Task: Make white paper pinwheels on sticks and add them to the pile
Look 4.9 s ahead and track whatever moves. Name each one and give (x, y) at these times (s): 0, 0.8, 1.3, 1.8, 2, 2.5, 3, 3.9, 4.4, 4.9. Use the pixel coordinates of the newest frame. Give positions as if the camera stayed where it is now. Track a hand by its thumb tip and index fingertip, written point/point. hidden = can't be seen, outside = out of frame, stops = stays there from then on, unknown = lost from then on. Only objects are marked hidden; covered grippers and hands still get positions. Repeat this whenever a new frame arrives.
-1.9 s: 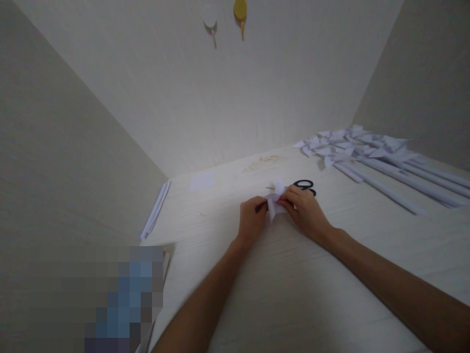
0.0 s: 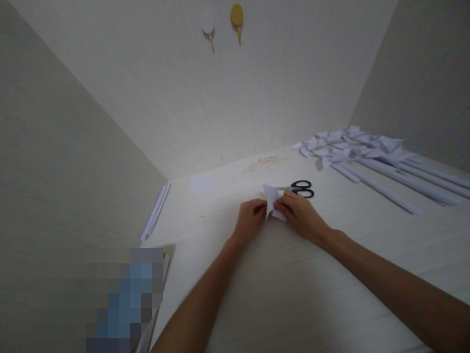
left hand: (268, 208)/(275, 210) (268, 206)/(275, 208) (265, 207)/(273, 209) (271, 209)/(277, 210) (271, 210)/(276, 213) (270, 207)/(275, 213) (269, 209)/(274, 216) (271, 214)/(274, 221) (270, 215)/(273, 221) (275, 208)/(280, 216)
right hand: (278, 205)/(277, 212) (277, 206)/(272, 208) (276, 203)/(275, 203) (278, 199)/(276, 201) (278, 199)/(277, 202) (278, 198)/(277, 201) (278, 198)/(276, 200) (276, 201)/(278, 206) stops

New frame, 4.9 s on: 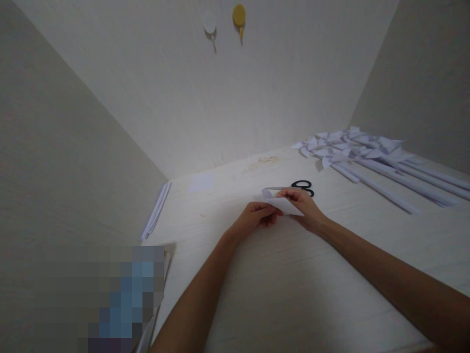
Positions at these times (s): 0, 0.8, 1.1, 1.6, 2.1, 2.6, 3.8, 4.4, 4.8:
white paper pinwheel: (278, 202) (280, 199) (280, 201) (279, 200) (278, 200) (280, 201) (280, 205) (272, 197) (269, 196)
left hand: (275, 207)/(280, 216) (274, 205)/(281, 213) (274, 206)/(280, 214) (272, 204)/(279, 214) (273, 205)/(281, 214) (273, 205)/(281, 215) (275, 207)/(280, 215) (273, 203)/(273, 210) (270, 205)/(274, 210)
right hand: (277, 199)/(278, 204) (276, 200)/(278, 203) (276, 200)/(278, 204) (277, 199)/(278, 204) (277, 199)/(277, 204) (277, 201)/(278, 206) (276, 203)/(279, 204) (286, 188)/(286, 191) (291, 185)/(293, 188)

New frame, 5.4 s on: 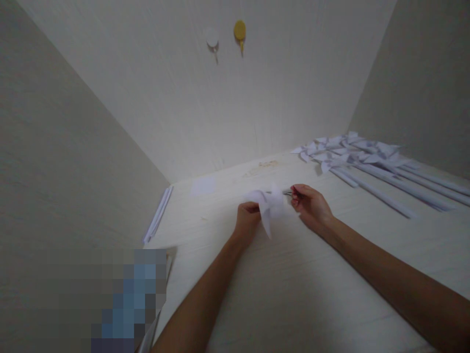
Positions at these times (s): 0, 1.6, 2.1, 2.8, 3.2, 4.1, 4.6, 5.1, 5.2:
white paper pinwheel: (266, 203) (259, 200) (256, 194) (261, 198) (264, 199) (271, 200) (266, 199) stops
left hand: (272, 209)/(272, 209) (264, 204)/(262, 202) (259, 199)/(259, 201) (263, 205)/(266, 213) (267, 207)/(272, 212) (272, 208)/(276, 212) (266, 203)/(267, 208) (268, 204)/(269, 204) (270, 206)/(270, 205)
right hand: (295, 189)/(298, 188) (295, 189)/(299, 188) (295, 189)/(298, 189) (301, 191)/(296, 183) (276, 216)/(268, 200) (281, 206)/(279, 197) (281, 210)/(274, 198) (279, 201)/(277, 201) (276, 204)/(276, 203)

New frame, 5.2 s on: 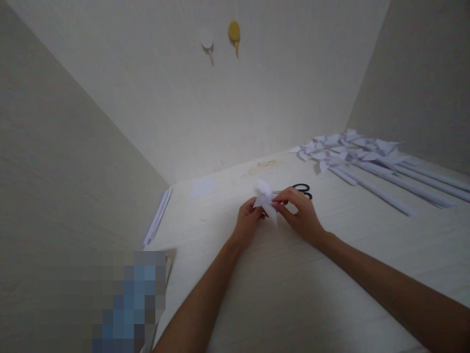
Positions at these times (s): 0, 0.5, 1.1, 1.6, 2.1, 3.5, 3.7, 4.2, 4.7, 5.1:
white paper pinwheel: (266, 199) (268, 203) (273, 199) (272, 196) (271, 196) (281, 190) (281, 192) stops
rolled white paper stick: (159, 217) (159, 217) (159, 217) (159, 217) (163, 201) (264, 232) (263, 235) (259, 235) (258, 245) (254, 255)
left hand: (268, 206)/(268, 205) (269, 207)/(269, 207) (263, 202)/(261, 203) (166, 208)/(168, 210) (164, 215)/(165, 215) (263, 210)/(262, 213) (266, 214)/(265, 216) (260, 209)/(260, 211) (256, 207)/(262, 201) (258, 207)/(260, 197)
right hand: (274, 204)/(274, 204) (274, 205)/(273, 207) (279, 203)/(278, 205) (278, 202)/(278, 205) (278, 202)/(278, 205) (285, 194)/(285, 196) stops

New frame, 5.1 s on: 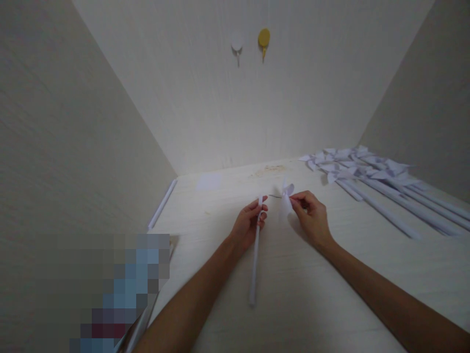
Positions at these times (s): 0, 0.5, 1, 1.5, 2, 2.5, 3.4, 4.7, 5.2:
white paper pinwheel: (286, 197) (284, 201) (284, 203) (283, 203) (283, 202) (281, 203) (279, 201) stops
left hand: (264, 207)/(267, 198) (275, 214)/(280, 206) (276, 213)/(281, 207) (277, 213)/(283, 204) (277, 212)/(283, 203) (278, 214)/(283, 200) (277, 214)/(281, 201) (278, 215)/(282, 203) (278, 213)/(284, 212)
right hand: (291, 200)/(290, 202) (289, 202)/(287, 204) (290, 202)/(288, 205) (290, 202)/(288, 206) (290, 202)/(290, 207) (288, 205)/(288, 210) (286, 205)/(285, 210) (285, 207)/(281, 206) (285, 208)/(281, 206)

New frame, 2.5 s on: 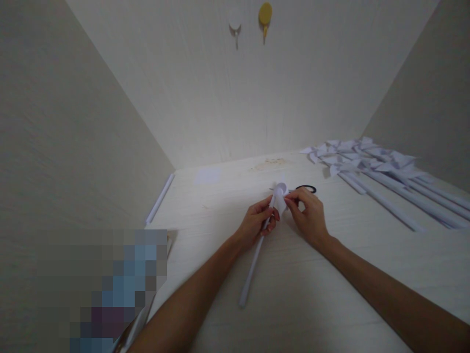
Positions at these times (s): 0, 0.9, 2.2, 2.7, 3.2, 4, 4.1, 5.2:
white paper pinwheel: (280, 197) (277, 195) (276, 194) (276, 195) (276, 195) (276, 195) (275, 194) (248, 182)
rolled white paper stick: (258, 250) (258, 248) (257, 249) (258, 249) (257, 249) (256, 250) (256, 248) (254, 240)
left hand: (277, 209)/(282, 194) (276, 208)/(280, 195) (277, 210)/(282, 197) (277, 208)/(283, 206) (276, 208)/(282, 209) (277, 210)/(282, 208) (277, 209)/(281, 207) (250, 195)/(251, 197)
right hand: (287, 199)/(287, 205) (285, 200)/(284, 205) (284, 201)/(280, 200) (284, 202)/(280, 201) (283, 202)/(280, 200) (281, 202)/(279, 200) (281, 201)/(279, 197) (255, 243)/(271, 247)

